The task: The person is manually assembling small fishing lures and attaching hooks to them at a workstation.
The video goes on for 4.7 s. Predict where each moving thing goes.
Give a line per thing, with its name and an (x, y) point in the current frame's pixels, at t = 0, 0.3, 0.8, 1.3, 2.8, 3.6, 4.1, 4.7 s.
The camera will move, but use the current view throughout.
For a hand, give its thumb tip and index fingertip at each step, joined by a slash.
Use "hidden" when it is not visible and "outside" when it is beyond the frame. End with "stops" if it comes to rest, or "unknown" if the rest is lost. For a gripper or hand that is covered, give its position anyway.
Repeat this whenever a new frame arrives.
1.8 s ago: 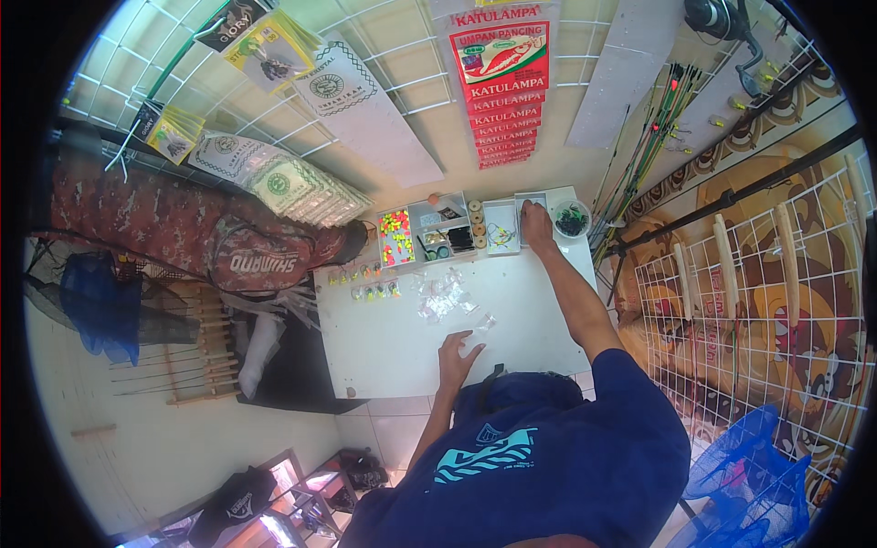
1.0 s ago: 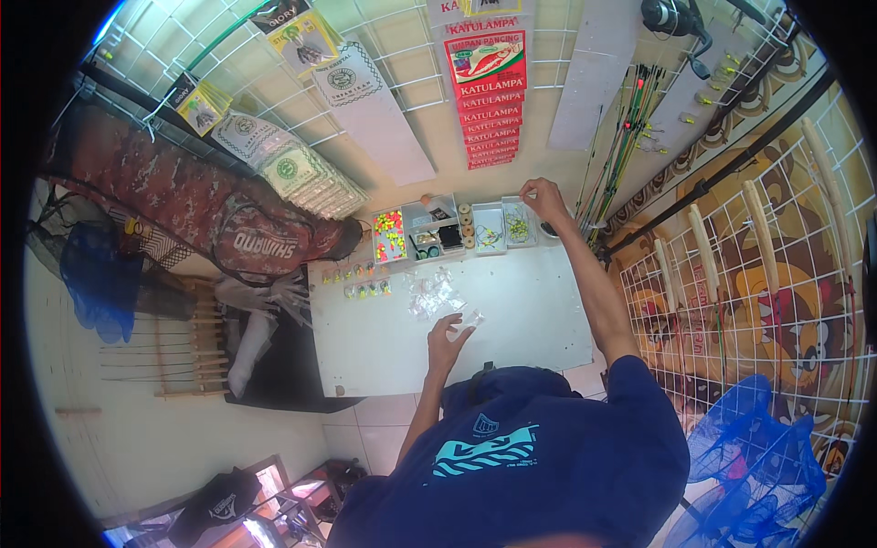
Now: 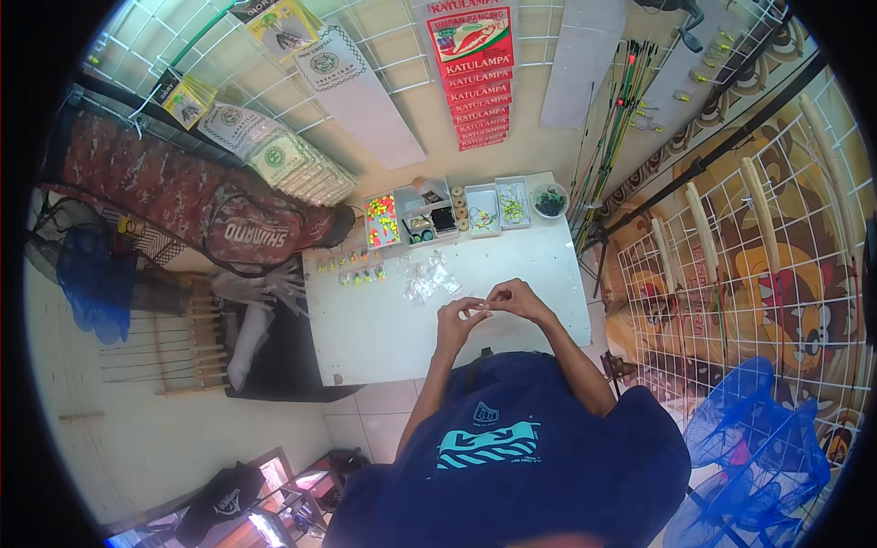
fishing hook with yellow bead: (486, 304) (491, 298) (474, 286) (458, 282) (458, 251) (469, 263) (450, 262) (433, 269)
fishing hook with yellow bead: hidden hidden hidden hidden (475, 229) (474, 263) (518, 261) (481, 280)
left hand: (488, 313)/(482, 303) (492, 303)/(487, 297) (475, 290)/(474, 285) (457, 287)/(456, 281) (460, 258)/(456, 250) (470, 268)/(468, 258) (449, 268)/(447, 260) (432, 274)/(430, 269)
right hand: (487, 308)/(487, 305) (493, 301)/(493, 298) (496, 270)/(488, 268) (513, 187)/(513, 184) (484, 232)/(484, 229) (477, 267)/(474, 269) (519, 258)/(516, 259) (483, 285)/(480, 276)

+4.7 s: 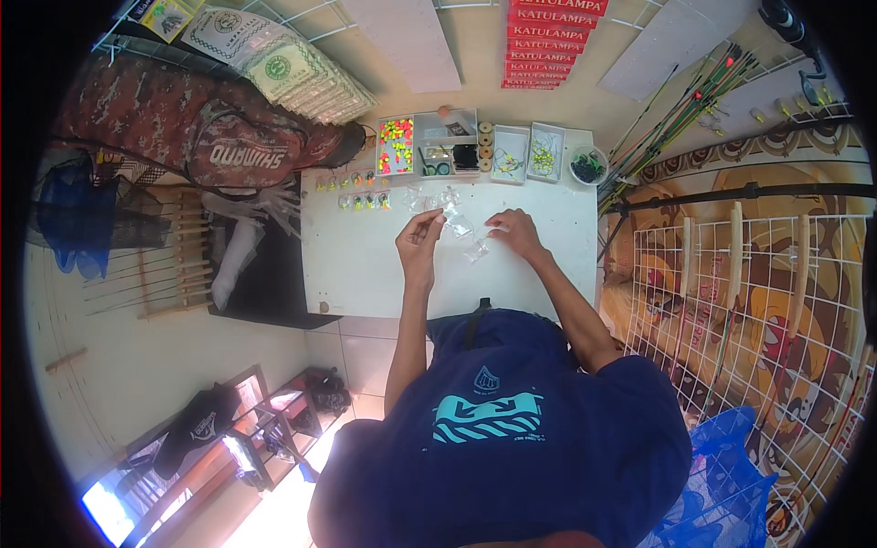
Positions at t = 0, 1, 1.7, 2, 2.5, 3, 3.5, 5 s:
fishing hook with yellow bead: (444, 214) (473, 219) (480, 220) (487, 225) (447, 213) (446, 207) (429, 213) (463, 236)
fishing hook with yellow bead: (491, 229) (478, 221) (483, 220) (489, 226) (447, 213) (446, 207) (429, 213) hidden
left hand: (442, 220)/(440, 213) (469, 223)/(468, 214) (479, 226)/(479, 212) (484, 231)/(487, 220) (440, 218)/(442, 211) (435, 216)/(434, 206) (424, 218)/(423, 210) (462, 240)/(461, 231)
right hand: (491, 233)/(490, 224) (484, 227)/(483, 220) (487, 226)/(485, 219) (493, 230)/(504, 222) (514, 235)/(514, 230) (537, 142)/(535, 140) (533, 133)/(536, 131) (473, 244)/(470, 240)

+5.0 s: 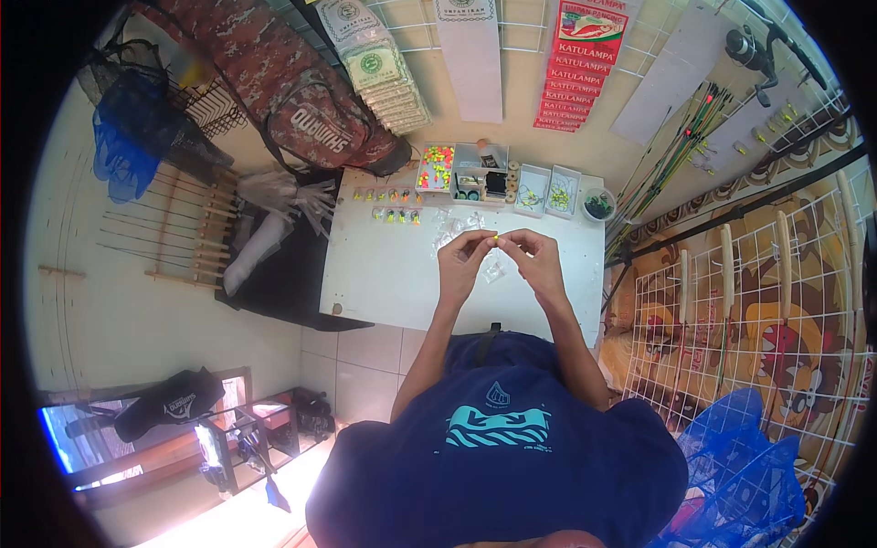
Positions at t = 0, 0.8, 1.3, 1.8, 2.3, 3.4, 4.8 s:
fishing hook with yellow bead: (493, 237) (493, 242) (488, 245) (482, 246) (468, 246) (458, 279) (483, 293)
left hand: (491, 240)/(492, 233) (489, 244)/(489, 238) (486, 249)/(485, 243) (478, 248)/(475, 241) (464, 247)/(464, 237) (480, 281)/(474, 260) (475, 299)/(477, 269)
right hand: (501, 243)/(499, 242) (488, 266)/(498, 242) (487, 267)/(499, 239) (489, 258)/(493, 250) (493, 250)/(494, 247) (540, 246)/(542, 244) (492, 285)/(492, 285)

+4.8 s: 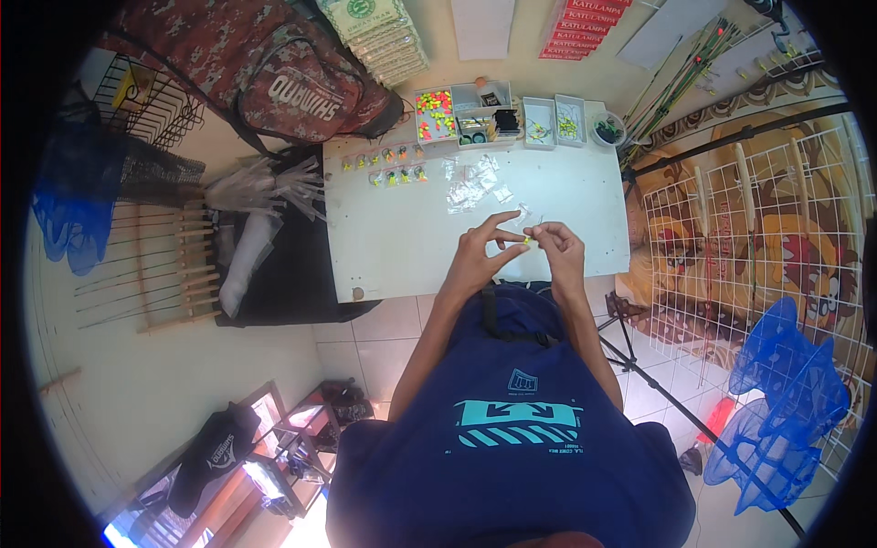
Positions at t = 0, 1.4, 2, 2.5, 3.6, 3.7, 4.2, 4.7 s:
fishing hook with yellow bead: (529, 241) (535, 226) (532, 223) (520, 207) (513, 215) (513, 215) (509, 222) (512, 247)
left hand: (524, 249)/(517, 217) (496, 226)/(499, 198) (522, 227)/(527, 199) (516, 208)/(510, 183) (514, 209)/(508, 192) (513, 208)/(507, 192) (510, 207)/(504, 193) (508, 219)/(500, 204)
right hand: (536, 231)/(534, 230) (542, 234)/(547, 222) (540, 226)/(545, 213) (525, 225)/(525, 214) (516, 226)/(517, 223) (517, 222)/(517, 220) (510, 226)/(511, 221) (513, 240)/(507, 239)

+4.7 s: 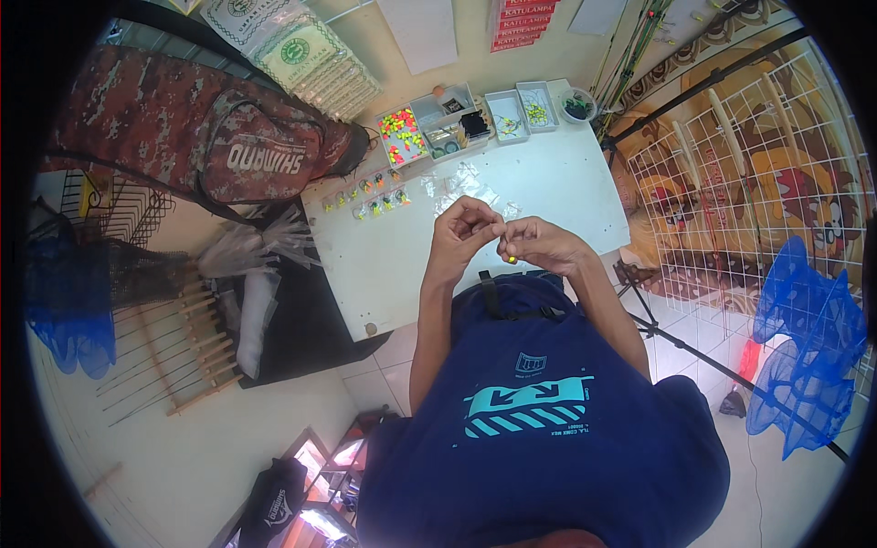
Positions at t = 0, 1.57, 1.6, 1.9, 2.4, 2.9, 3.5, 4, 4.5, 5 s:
fishing hook with yellow bead: (510, 255) (494, 189) (492, 188) (478, 180) (486, 190) (486, 175) (490, 187) (485, 183) stops
left hand: (500, 228)/(488, 215) (492, 193)/(481, 166) (490, 192)/(479, 165) (477, 176)/(466, 162) (475, 175)/(463, 164) (475, 176)/(459, 161) (482, 181)/(463, 160) (483, 183)/(465, 162) (479, 173)/(463, 163) (476, 173)/(460, 164)
right hand: (509, 248)/(504, 247) (502, 209)/(499, 182) (499, 209)/(496, 185) (486, 190)/(484, 182) (487, 192)/(486, 184) (502, 181)/(492, 167) (499, 198)/(499, 173) (493, 198)/(494, 175) (487, 184)/(489, 177) (490, 187)/(492, 180)

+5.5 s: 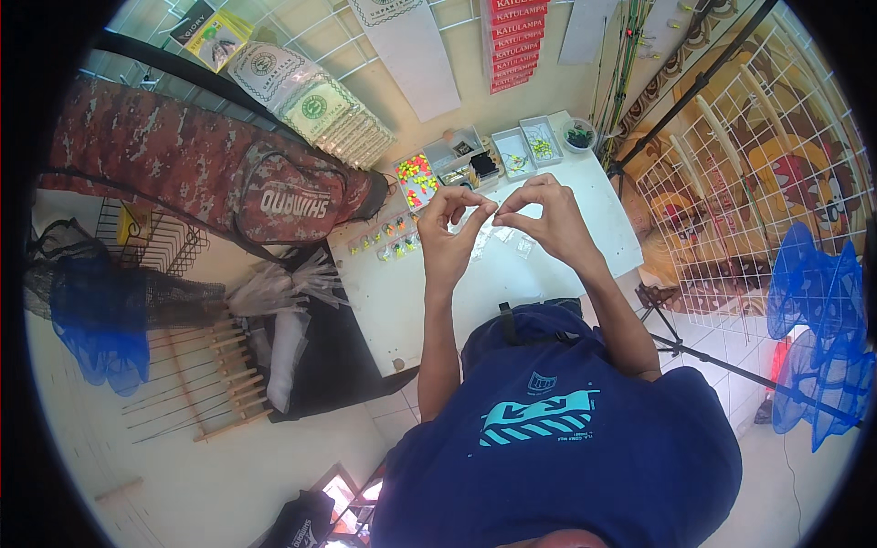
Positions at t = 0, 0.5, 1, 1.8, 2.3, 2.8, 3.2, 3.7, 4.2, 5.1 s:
small clear plastic bag: (523, 244) (523, 244) (534, 232) (547, 217) (550, 218) (552, 217) (551, 219) (549, 222) stops
fishing hook with yellow bead: (495, 218) (530, 210) (572, 217) (563, 212) (558, 218) (560, 218) (558, 220) (552, 223) (546, 230) (549, 231)
left hand: (491, 207)/(475, 201) (500, 208)/(494, 200) (540, 251)/(526, 233) (551, 230)/(530, 201) (559, 232)/(540, 203) (560, 231)/(544, 204) (559, 231)/(545, 209) (561, 232)/(547, 211) stops
right hand: (501, 222)/(507, 213) (537, 217)/(539, 210) (579, 217)/(579, 215) (571, 213)/(572, 210) (563, 220)/(566, 215) (561, 220)/(562, 219) (562, 220)/(561, 218) (565, 224)/(566, 220) (575, 216)/(574, 211) (562, 238)/(562, 225)

